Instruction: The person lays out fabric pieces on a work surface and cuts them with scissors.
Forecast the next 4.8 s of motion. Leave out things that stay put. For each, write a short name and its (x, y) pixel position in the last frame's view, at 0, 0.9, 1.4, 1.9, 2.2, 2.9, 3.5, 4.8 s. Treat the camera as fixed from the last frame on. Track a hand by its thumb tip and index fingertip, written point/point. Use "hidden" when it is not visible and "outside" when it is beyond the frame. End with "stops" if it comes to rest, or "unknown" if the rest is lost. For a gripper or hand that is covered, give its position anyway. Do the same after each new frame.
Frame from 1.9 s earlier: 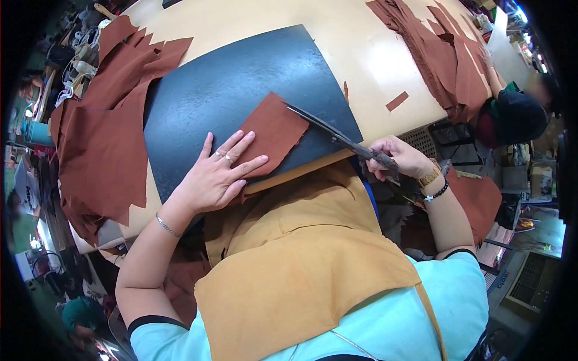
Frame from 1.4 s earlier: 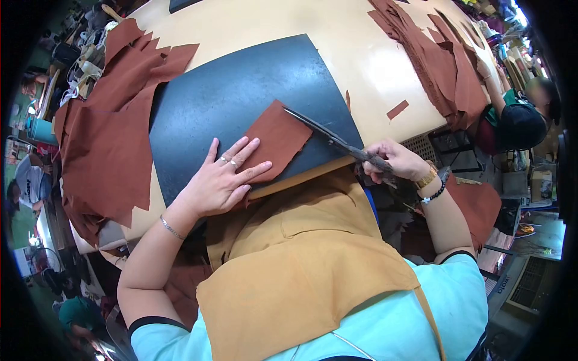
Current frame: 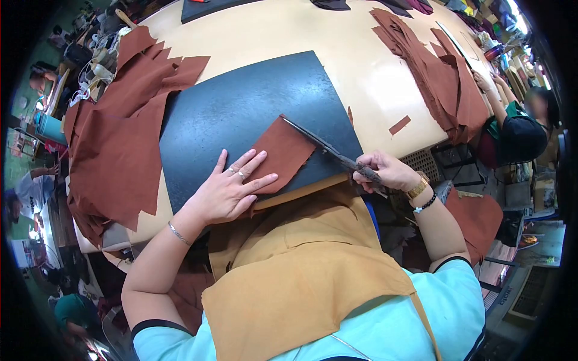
large metal scissors with wrapped handles: (338, 156) (399, 101) (402, 100) (404, 102) (403, 99) (401, 84) (375, 63) (375, 63)
rust-brown fabric panel: hidden (229, 151) (211, 165) (211, 165) (229, 152) (126, 149) (113, 163) (113, 163)
short rectangular fabric scrap: (399, 125) (399, 125) (399, 125) (399, 125) (399, 125) (399, 125) (409, 131) hidden
right hand: (354, 176)/(361, 182) (395, 113)/(390, 115) (398, 113)/(393, 113) (399, 111)/(394, 113) (399, 110)/(394, 112) (399, 82)/(398, 97) (394, 103)/(409, 97) (394, 203)/(394, 190)

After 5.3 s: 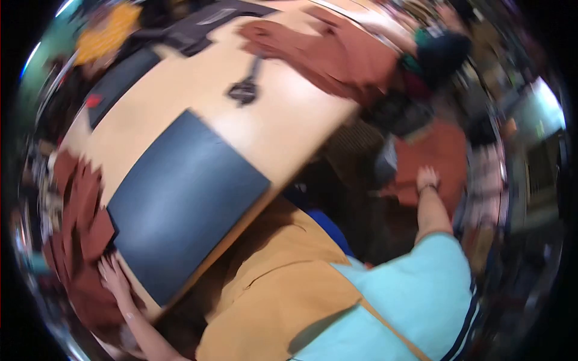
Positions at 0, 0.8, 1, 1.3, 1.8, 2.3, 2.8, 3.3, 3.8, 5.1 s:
large metal scissors with wrapped handles: (247, 84) (247, 84) (247, 84) (247, 84) (247, 84) (252, 81) (265, 99) (269, 98) (268, 101) (264, 205)
rust-brown fabric panel: (430, 167) (241, 82) (108, 221) (120, 237) (138, 220) (139, 236) (117, 228) (126, 194) (124, 235) (121, 253)
left hand: (114, 257)/(102, 254) (141, 242)/(122, 230) (125, 253)/(105, 240) (142, 229)/(132, 212) (134, 209)/(108, 205) (132, 233)/(105, 216) (173, 226)/(141, 205) (193, 181)/(165, 164) (157, 228)/(135, 201) (223, 209)/(201, 171)
right hand: (421, 172)/(421, 171) (259, 121)/(257, 113) (206, 216)/(197, 214) (225, 218)/(210, 223) (241, 108)/(239, 105) (245, 90)/(260, 82) (266, 112)/(267, 118) (270, 110)/(267, 114) (270, 109)/(266, 115) (291, 211)/(287, 228)

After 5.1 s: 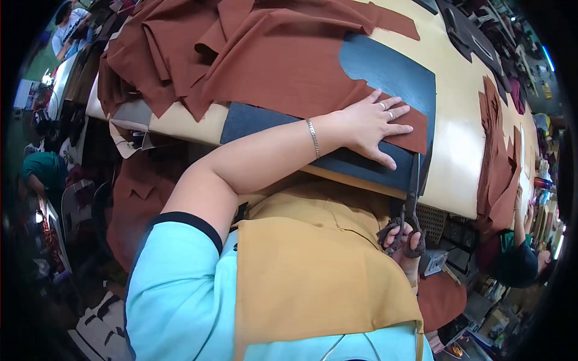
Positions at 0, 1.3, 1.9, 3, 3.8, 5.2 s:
large metal scissors with wrapped handles: (411, 206) (420, 205) (424, 202) (428, 194) (448, 205) (403, 191)
rust-brown fabric panel: (289, 68) (319, 72) (320, 74) hidden (311, 54) (363, 34)
left hand: (391, 168)/(410, 126) (387, 174)/(411, 130) (384, 179)/(414, 137) unknown
right hand: (421, 235)/(395, 233) (404, 230)/(393, 235) (406, 223)/(397, 230) (410, 209)/(400, 215) (439, 218)/(425, 218) (393, 222)/(384, 229)

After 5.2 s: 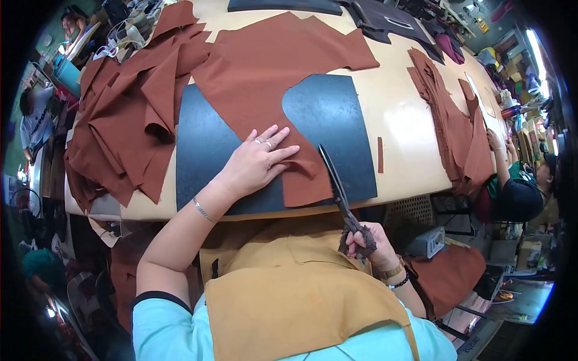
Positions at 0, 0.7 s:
rust-brown fabric panel: (262, 77) (269, 104)
left hand: (288, 170)/(294, 149) (289, 212)/(303, 195)
right hand: (353, 234)/(349, 242) (367, 234)/(356, 243)

